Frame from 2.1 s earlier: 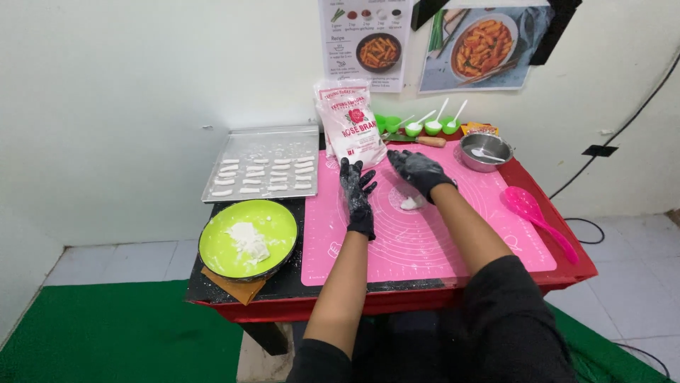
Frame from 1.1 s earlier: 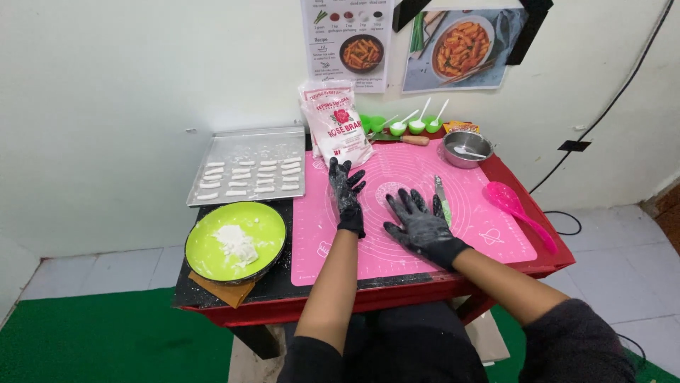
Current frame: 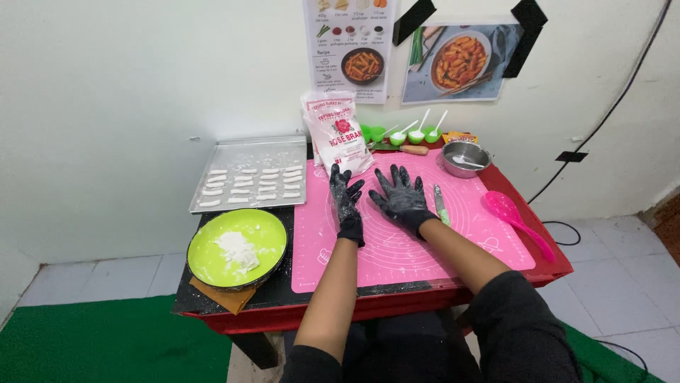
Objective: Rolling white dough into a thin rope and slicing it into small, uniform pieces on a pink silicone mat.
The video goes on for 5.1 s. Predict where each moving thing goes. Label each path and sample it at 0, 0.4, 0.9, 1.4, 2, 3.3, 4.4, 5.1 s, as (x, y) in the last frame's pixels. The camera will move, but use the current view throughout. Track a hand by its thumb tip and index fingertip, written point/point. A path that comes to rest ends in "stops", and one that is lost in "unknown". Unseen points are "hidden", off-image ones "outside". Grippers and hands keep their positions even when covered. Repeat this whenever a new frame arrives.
left hand: (337, 179)/(331, 167) (334, 178)/(331, 166) (333, 180)/(338, 165) (330, 180)/(340, 166) (335, 180)/(332, 167) (322, 182)/(342, 167) (320, 187)/(337, 173) (321, 189)/(330, 174)
right hand: (370, 193)/(375, 171) (379, 226)/(382, 198) (381, 223)/(387, 197) (369, 187)/(384, 162) (368, 199)/(380, 172) (365, 182)/(380, 159) (357, 187)/(366, 161) (369, 188)/(382, 170)

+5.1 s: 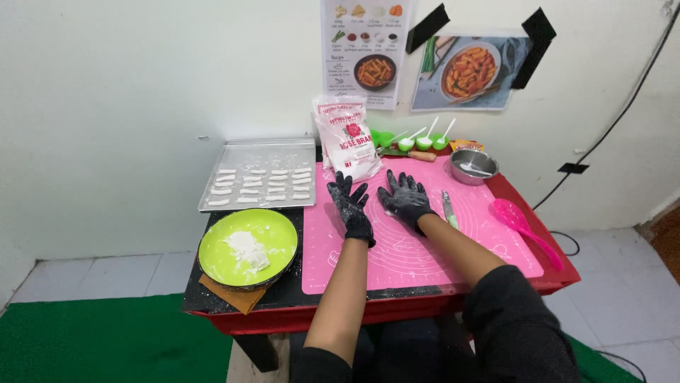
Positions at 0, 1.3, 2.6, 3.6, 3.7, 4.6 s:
left hand: (328, 188)/(336, 174) (328, 195)/(333, 184) (327, 202)/(337, 194) stops
right hand: (375, 188)/(388, 171) (367, 207)/(371, 186) (381, 213)/(381, 181) (369, 201)/(378, 180) (371, 193)/(380, 177) (374, 243)/(374, 222)

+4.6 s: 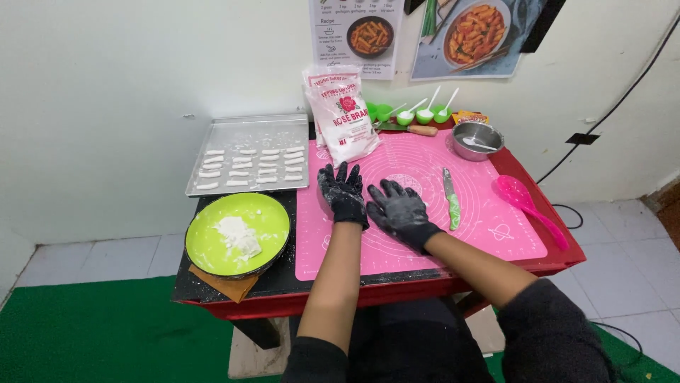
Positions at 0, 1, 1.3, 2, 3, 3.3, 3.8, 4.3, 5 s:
small knife with green handle: (452, 198) (452, 198) (452, 198) (452, 198) (452, 198) (452, 198) (449, 197) (405, 207) (396, 209)
white dough rope: hidden hidden hidden (369, 190) (376, 188) (386, 191) stops
right hand: (367, 209)/(368, 189) (368, 206)/(372, 179) (359, 177)/(368, 152) (360, 172)/(375, 152) (365, 147)/(384, 129) (405, 150)/(421, 137) (441, 206)/(455, 198) (395, 228)/(402, 206) (392, 228)/(398, 208)

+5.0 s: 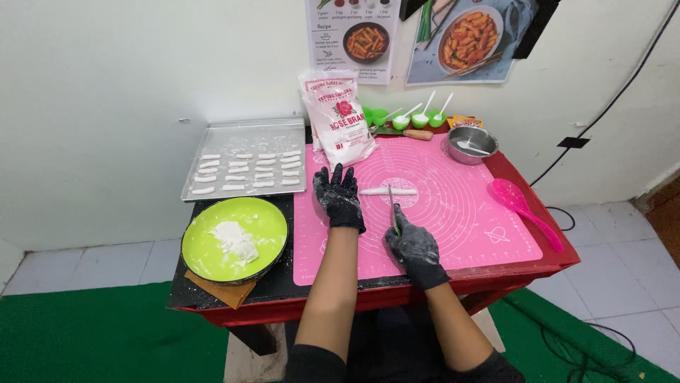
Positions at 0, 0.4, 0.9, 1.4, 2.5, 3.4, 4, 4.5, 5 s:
small knife with green handle: (393, 211) (393, 211) (392, 212) (392, 211) (477, 202) stops
short white dough piece: hidden hidden hidden (403, 192) (403, 192) hidden hidden hidden (422, 212)
right hand: (389, 230)/(394, 211) (389, 231)/(394, 210) (390, 228)/(395, 208) (389, 226)/(394, 209) (466, 214)/(477, 196) (420, 203)/(403, 206) (386, 168)/(393, 152) (381, 177)/(378, 159) (420, 201)/(413, 179)

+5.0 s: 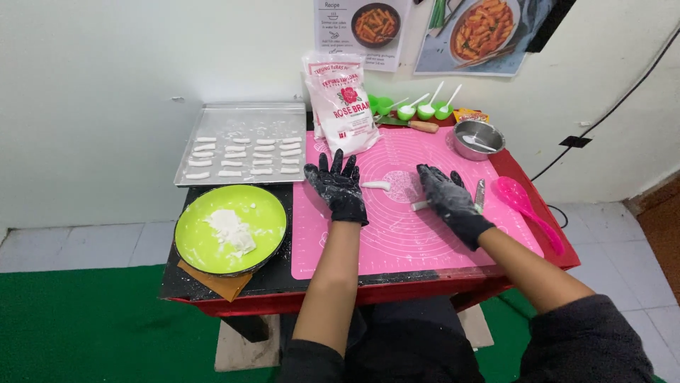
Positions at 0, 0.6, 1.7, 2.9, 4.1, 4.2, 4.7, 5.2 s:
left hand: (305, 166)/(322, 151) (309, 168)/(325, 154) (316, 163)/(329, 152) (320, 162)/(332, 154) (319, 164)/(329, 157) (320, 163)/(330, 156) stops
right hand: (421, 194)/(415, 172) (386, 142)/(398, 128) (393, 171)/(392, 148) (391, 172)/(402, 146) (391, 184)/(394, 162) (386, 174)/(390, 151) (377, 156)/(387, 136) (400, 195)/(403, 171)

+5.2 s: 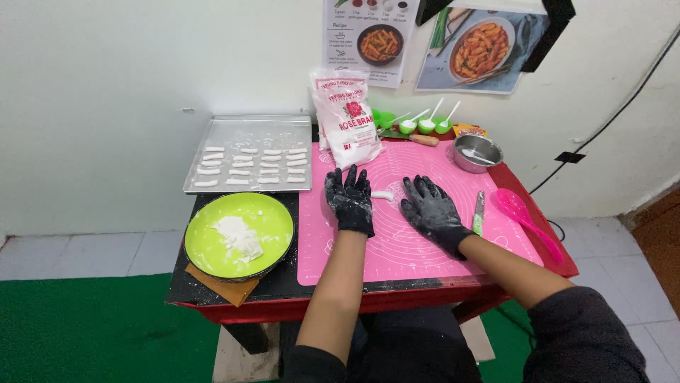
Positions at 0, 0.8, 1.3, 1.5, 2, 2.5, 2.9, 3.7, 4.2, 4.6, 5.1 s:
right hand: (402, 204)/(404, 181) (387, 187)/(393, 161) (431, 179)/(437, 153) (412, 203)/(413, 177) (385, 162)/(395, 145) (401, 201)/(403, 172) (387, 182)/(392, 153) (445, 155)/(448, 144) (471, 184)/(475, 174) (419, 179)/(419, 157) (384, 167)/(392, 148)

